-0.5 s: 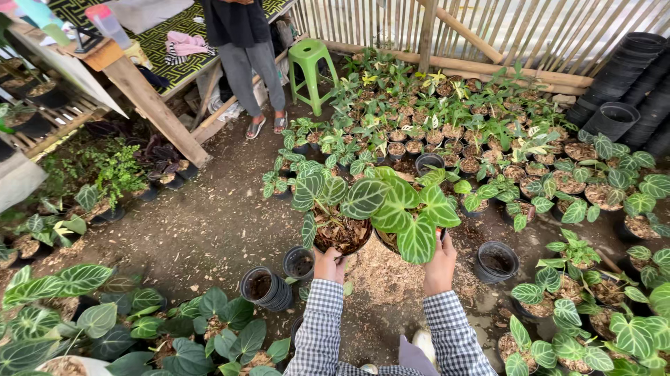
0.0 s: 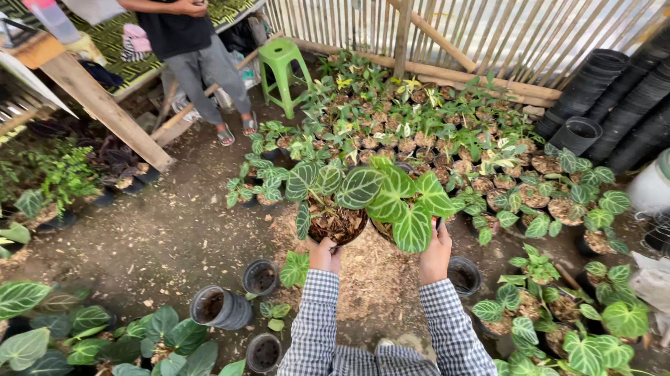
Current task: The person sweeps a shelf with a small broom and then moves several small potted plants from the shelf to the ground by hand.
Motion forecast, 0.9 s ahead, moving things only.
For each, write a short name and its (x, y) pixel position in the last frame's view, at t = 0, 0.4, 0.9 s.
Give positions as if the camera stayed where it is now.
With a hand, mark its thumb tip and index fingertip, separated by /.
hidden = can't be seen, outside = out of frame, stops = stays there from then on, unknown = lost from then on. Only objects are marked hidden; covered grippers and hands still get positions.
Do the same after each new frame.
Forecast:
potted plant with dark green white-veined leaves: (333, 208) (367, 187) (406, 167)
potted plant with bright green leaves: (405, 207) (438, 183) (466, 169)
left hand: (333, 244)/(310, 233) (368, 216)/(347, 208) (401, 186)/(385, 180)
right hand: (433, 220)/(428, 210) (463, 192)/(456, 185) (487, 177)/(487, 176)

